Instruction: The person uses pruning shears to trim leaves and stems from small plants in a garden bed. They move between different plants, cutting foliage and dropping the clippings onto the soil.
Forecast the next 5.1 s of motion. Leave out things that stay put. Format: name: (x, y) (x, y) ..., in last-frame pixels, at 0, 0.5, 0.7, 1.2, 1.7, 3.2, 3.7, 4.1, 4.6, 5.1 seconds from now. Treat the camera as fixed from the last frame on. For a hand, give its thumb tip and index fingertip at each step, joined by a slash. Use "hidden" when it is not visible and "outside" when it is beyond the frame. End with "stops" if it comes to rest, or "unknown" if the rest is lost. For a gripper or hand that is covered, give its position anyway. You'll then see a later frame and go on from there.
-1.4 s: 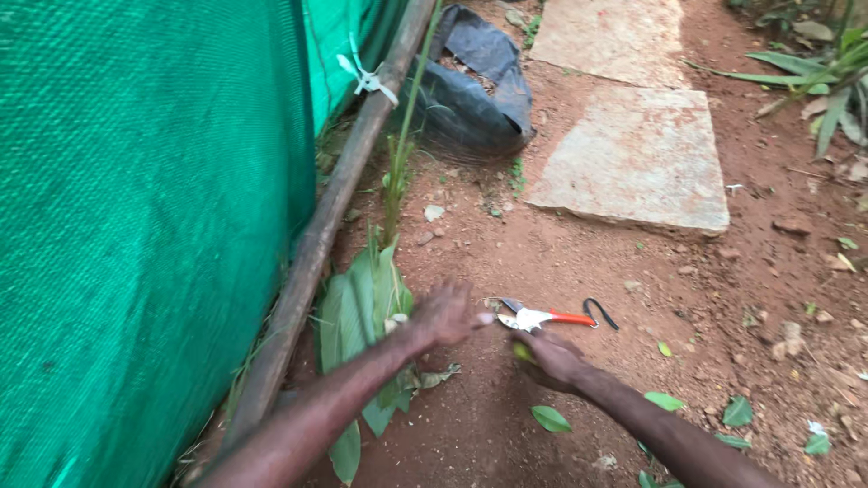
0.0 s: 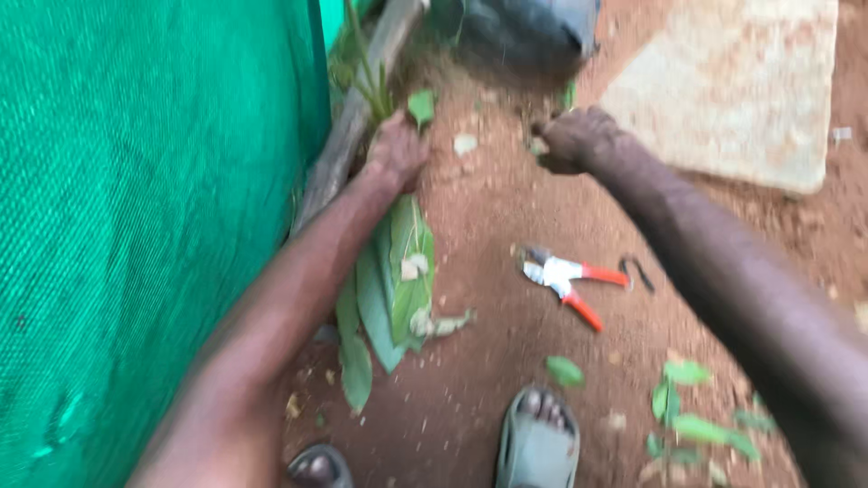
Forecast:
small leafy weed sprig: (568, 96) (568, 96) (568, 96) (568, 96) (568, 96) (564, 76) (566, 87) (558, 85) (557, 98) (549, 104)
left hand: (410, 162)/(417, 144) (431, 138)/(434, 120) (450, 106)/(439, 83) (439, 72)/(434, 69) (424, 86)/(420, 85) (503, 144)/(496, 144) (503, 154)/(497, 159) (493, 153)/(484, 148) (497, 160)/(484, 154) (491, 164)/(479, 158)
right hand: (541, 161)/(537, 133) (494, 131)/(485, 110) (496, 119)/(479, 87) (488, 129)/(486, 112) (536, 101)/(528, 95) (565, 70)/(577, 63) (576, 69)/(568, 72) (558, 80)/(563, 81) (560, 83)/(567, 81) (555, 81)/(550, 87)

